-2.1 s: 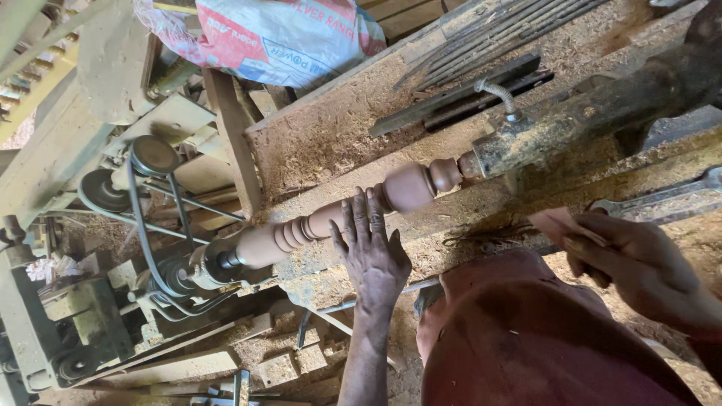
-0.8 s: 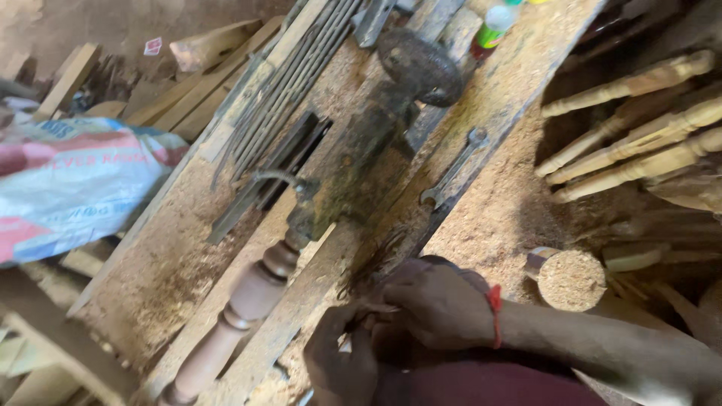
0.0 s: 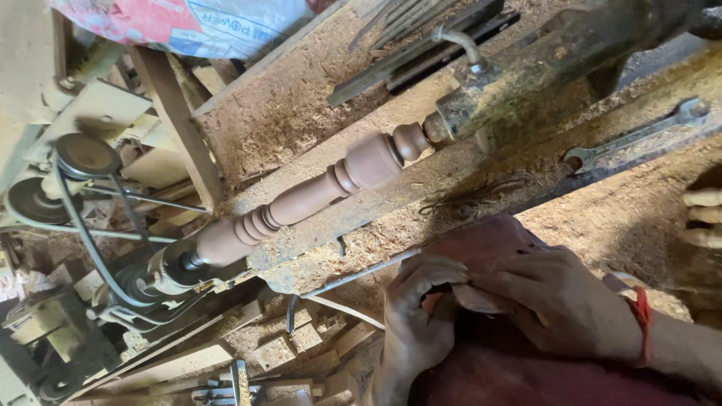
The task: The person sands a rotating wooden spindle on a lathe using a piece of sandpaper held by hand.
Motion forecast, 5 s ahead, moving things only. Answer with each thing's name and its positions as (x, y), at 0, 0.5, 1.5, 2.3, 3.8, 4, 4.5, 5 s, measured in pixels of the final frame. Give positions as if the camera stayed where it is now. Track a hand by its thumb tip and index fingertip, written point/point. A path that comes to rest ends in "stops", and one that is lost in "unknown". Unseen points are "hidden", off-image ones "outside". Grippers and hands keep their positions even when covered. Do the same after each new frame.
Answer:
folded reddish sandpaper: (478, 299) (477, 306) (463, 168) (437, 149) (438, 169) (437, 173) (433, 177) (432, 181)
left hand: (454, 292)/(459, 275) (445, 304)/(454, 294) (440, 168)/(454, 169) (427, 148)/(449, 114) (430, 155)/(456, 121) (431, 155)/(455, 122) (441, 144)/(456, 120) (435, 144)/(459, 124)
right hand: (497, 303)/(479, 278) (490, 309)/(470, 275) (472, 179)/(471, 160) (438, 166)/(429, 146) (424, 176)/(428, 164) (426, 179)/(428, 165) (431, 184)/(433, 171) (432, 185)/(433, 171)

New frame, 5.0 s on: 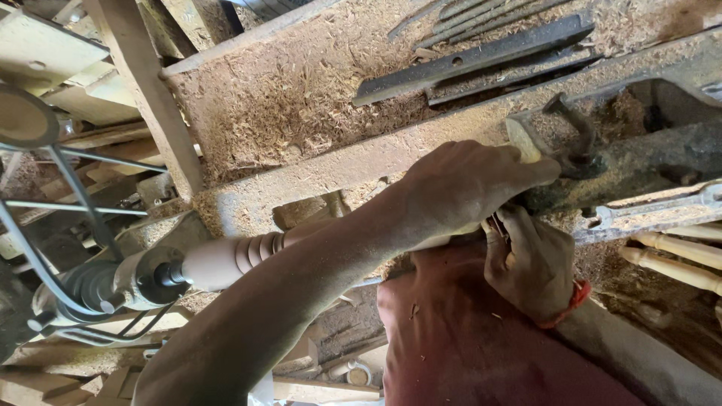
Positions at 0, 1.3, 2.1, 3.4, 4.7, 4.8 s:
folded reddish sandpaper: (496, 223) (496, 204) (492, 210) (486, 208) (492, 192) (490, 193)
left hand: (514, 184)/(555, 172) (494, 185)/(501, 174) (484, 181)/(490, 179) (502, 174)/(501, 179) (481, 195)/(513, 157) (479, 196)/(498, 166)
right hand: (490, 224)/(496, 209) (493, 212)/(492, 198) (501, 219)/(488, 196) (496, 218)/(493, 205) (486, 208)/(496, 188) (483, 206)/(494, 189)

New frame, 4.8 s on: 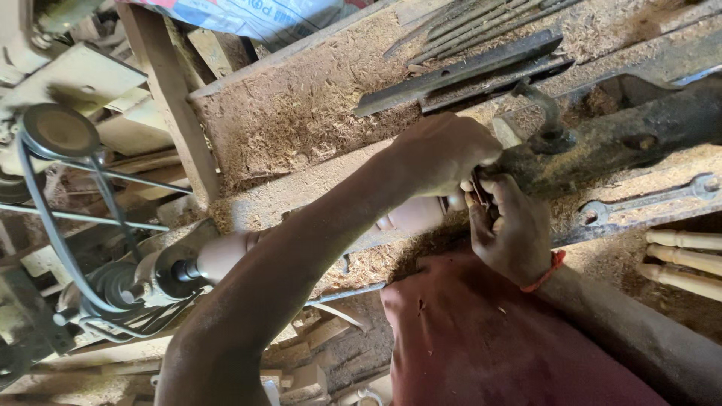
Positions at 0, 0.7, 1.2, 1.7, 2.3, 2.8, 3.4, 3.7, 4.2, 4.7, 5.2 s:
folded reddish sandpaper: (478, 188) (485, 172) (483, 189) (484, 197) (483, 189) (486, 173) (491, 174) (489, 175) (486, 186) stops
left hand: (469, 193)/(484, 164) (471, 177)/(499, 145) (471, 186)/(492, 168) (470, 179)/(481, 170) (473, 177)/(491, 159) (483, 156)/(496, 148) (461, 155)/(485, 147) (468, 150)/(485, 144) (477, 157)/(479, 157) (476, 154)/(477, 152) (471, 152)/(466, 156)
right hand: (472, 201)/(480, 182) (485, 188)/(487, 168) (472, 193)/(482, 177) (471, 192)/(474, 173) (478, 191)/(480, 174) (494, 187)/(493, 171) (489, 185)/(489, 176) (480, 183)/(484, 175) (482, 188)/(478, 183) (481, 189)/(470, 174) (488, 191)/(476, 177)

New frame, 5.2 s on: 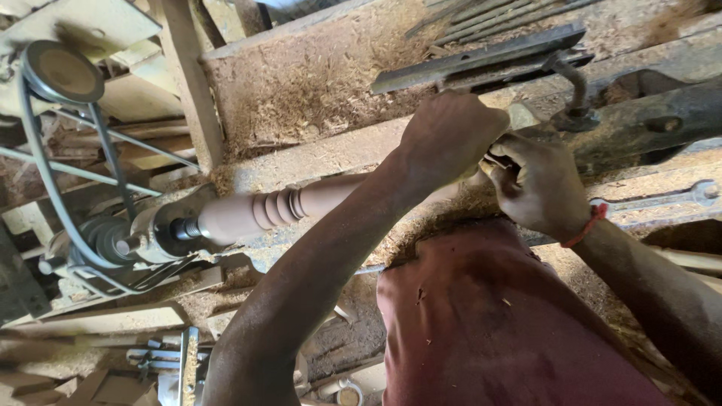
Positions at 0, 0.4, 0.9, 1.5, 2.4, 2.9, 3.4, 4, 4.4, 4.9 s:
folded reddish sandpaper: (495, 160) (493, 162) (493, 162) (493, 149) (496, 154) (489, 168) (485, 168) (488, 173) (489, 172) (489, 161)
left hand: (483, 130)/(477, 135) (485, 131)/(476, 139) (474, 133)/(473, 137) (467, 125)/(475, 127) (475, 120)/(472, 131) (475, 135)/(495, 137) (476, 139)/(497, 132) (477, 150)/(487, 141) (481, 147)/(490, 140) (478, 149)/(495, 134)
right hand: (497, 168)/(486, 154) (495, 169)/(487, 159) (494, 170)/(487, 165) (498, 160)/(490, 155) (491, 167)/(492, 157) (483, 176)/(490, 158) (477, 174)/(480, 160) (482, 178)/(489, 167) (489, 183)/(490, 171) (497, 177)/(492, 160)

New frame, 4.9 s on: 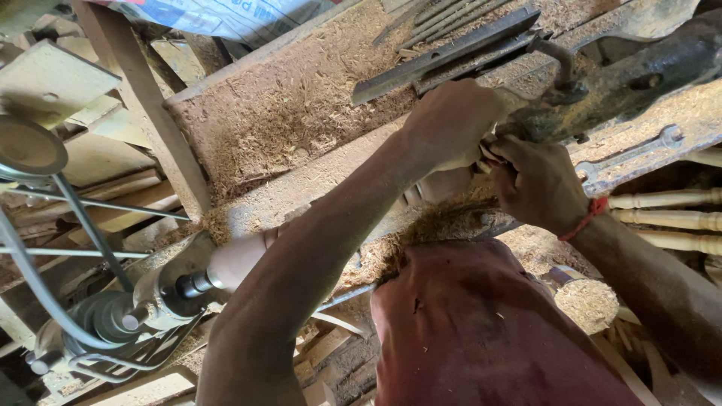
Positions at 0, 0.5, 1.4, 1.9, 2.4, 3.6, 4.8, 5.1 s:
folded reddish sandpaper: (489, 151) (495, 137) (574, 99) (616, 121) (599, 153) (523, 151) (514, 144) (515, 148)
left hand: (474, 142)/(488, 125) (479, 133)/(486, 121) (481, 73)/(522, 72) (458, 169)/(481, 124) (481, 167)/(475, 129) (498, 145)/(507, 146) (495, 150)/(493, 150) (499, 149)/(505, 152)
right hand: (500, 165)/(492, 150) (505, 150)/(496, 136) (594, 112)/(579, 95) (638, 138)/(623, 116) (622, 166)/(605, 139) (526, 179)/(510, 163) (529, 169)/(507, 174) (515, 177)/(507, 172)

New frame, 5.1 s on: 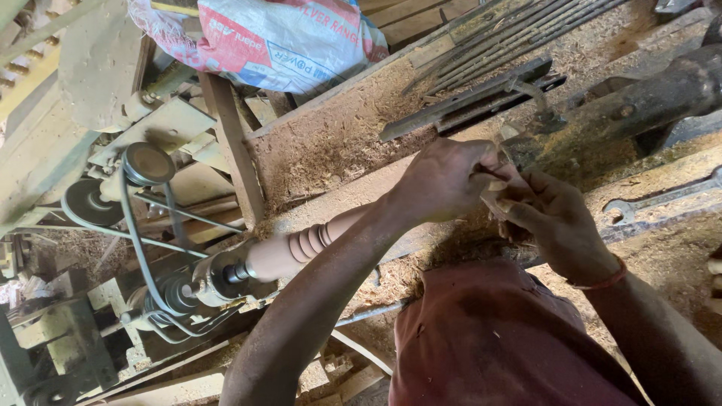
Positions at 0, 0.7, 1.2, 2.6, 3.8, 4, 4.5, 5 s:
folded reddish sandpaper: (503, 177) (500, 195) (477, 199) (477, 213) (470, 204) (475, 204) stops
left hand: (485, 176)/(490, 179) (474, 187)/(494, 180) (460, 168)/(477, 172) (465, 181)/(465, 185) (469, 170)/(473, 171) (466, 174)/(474, 172) (473, 174)/(472, 169) (476, 171)/(477, 165)
right hand: (507, 204)/(502, 200) (500, 211)/(496, 200) (480, 209)/(477, 190) (482, 214)/(471, 197) (477, 215)/(469, 197) (474, 215)/(469, 197) (472, 206)/(470, 176) (469, 202)/(463, 186)

